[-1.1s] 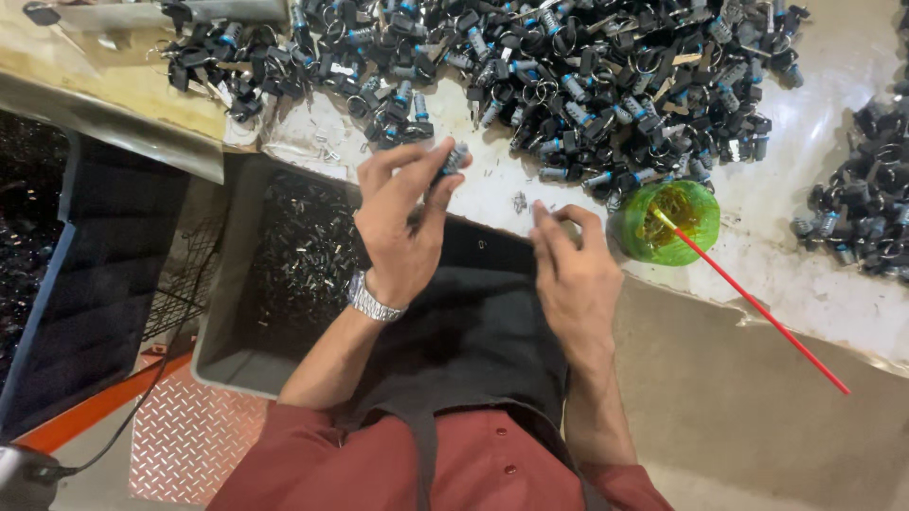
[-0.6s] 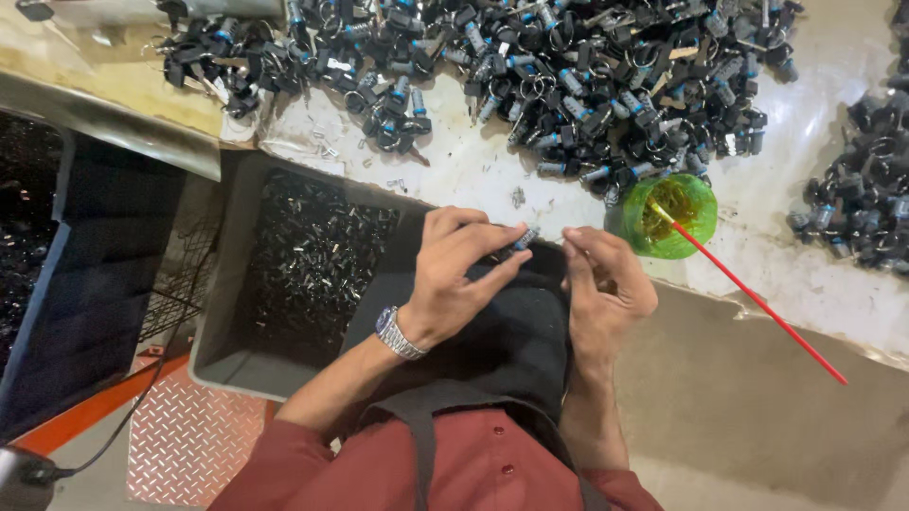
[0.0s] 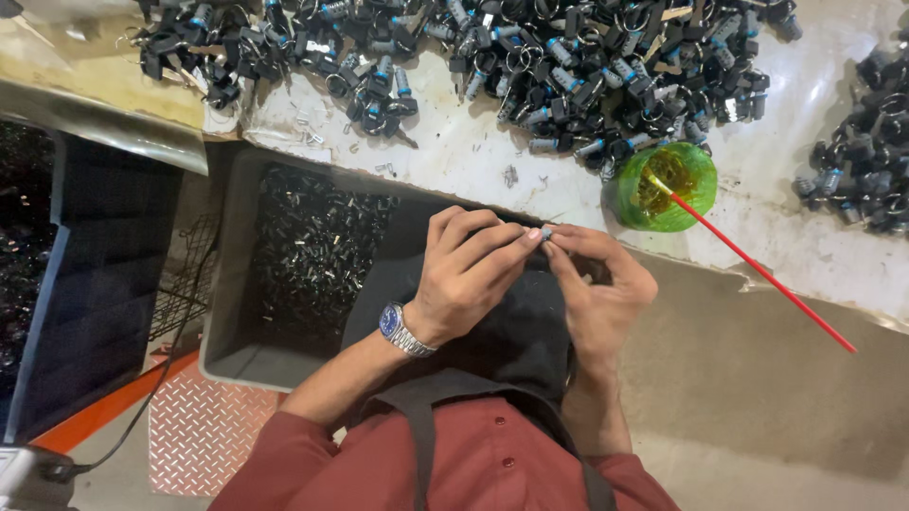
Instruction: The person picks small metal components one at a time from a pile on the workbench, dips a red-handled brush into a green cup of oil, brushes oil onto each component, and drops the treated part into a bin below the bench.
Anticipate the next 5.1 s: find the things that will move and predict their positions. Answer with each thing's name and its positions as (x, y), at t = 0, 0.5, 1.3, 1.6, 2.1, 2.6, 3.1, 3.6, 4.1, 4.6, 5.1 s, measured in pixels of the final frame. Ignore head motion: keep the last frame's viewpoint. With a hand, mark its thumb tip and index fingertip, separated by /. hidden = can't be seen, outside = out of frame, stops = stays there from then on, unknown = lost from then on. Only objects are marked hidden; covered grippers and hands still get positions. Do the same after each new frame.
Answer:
red-handled brush: (750, 261) (750, 261) (750, 261) (750, 261) (750, 261) hidden hidden hidden hidden (630, 273) (688, 270)
blue-banded lock cylinder with key: (543, 234) (538, 243) (473, 211) (459, 200) (486, 217) (520, 228) (524, 225) (544, 238) (501, 226) (503, 235) (480, 231)
left hand: (522, 257)/(534, 233) (535, 258)/(534, 230) (480, 224)/(467, 197) (469, 216)/(455, 188) (490, 237)/(484, 213) (517, 255)/(516, 230) (517, 258)/(513, 233) (509, 270)/(521, 248) (501, 244)/(494, 219) (502, 250)/(495, 221) (478, 247)/(470, 220)
right hand: (552, 248)/(562, 239) (747, 274)/(751, 253) (523, 263)/(524, 254) (513, 256)/(519, 241) (520, 257)/(522, 242) (539, 163)/(543, 151) (522, 203)/(513, 175) (545, 223)/(544, 217) (722, 264)/(708, 263) (681, 287)/(650, 281) (729, 305)/(700, 280)

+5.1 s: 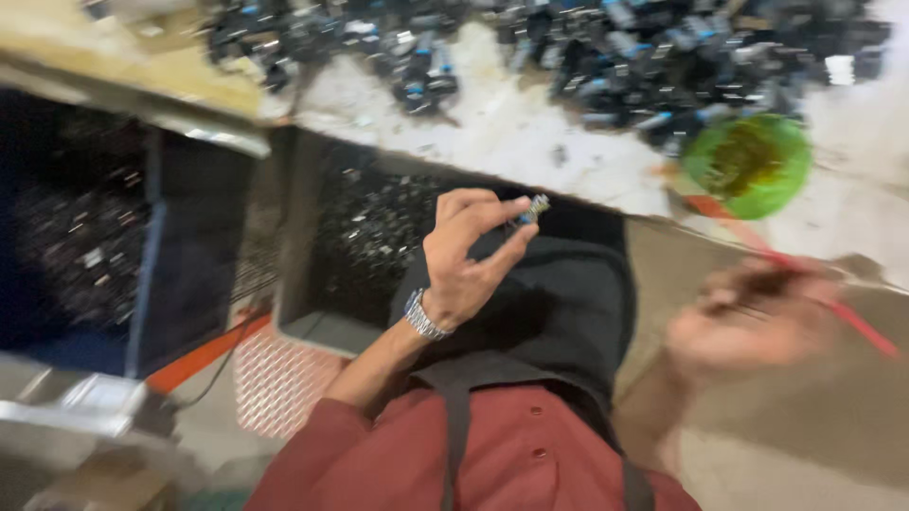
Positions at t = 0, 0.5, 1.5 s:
red-handled brush: (781, 260) (732, 167) hidden
blue-banded lock cylinder with key: (530, 213) (439, 74) hidden
left hand: (528, 230)/(519, 201) (461, 91)/(432, 54) (531, 195)/(526, 159)
right hand: (833, 304)/(796, 272) (723, 253)/(720, 253) (584, 206)/(585, 199)

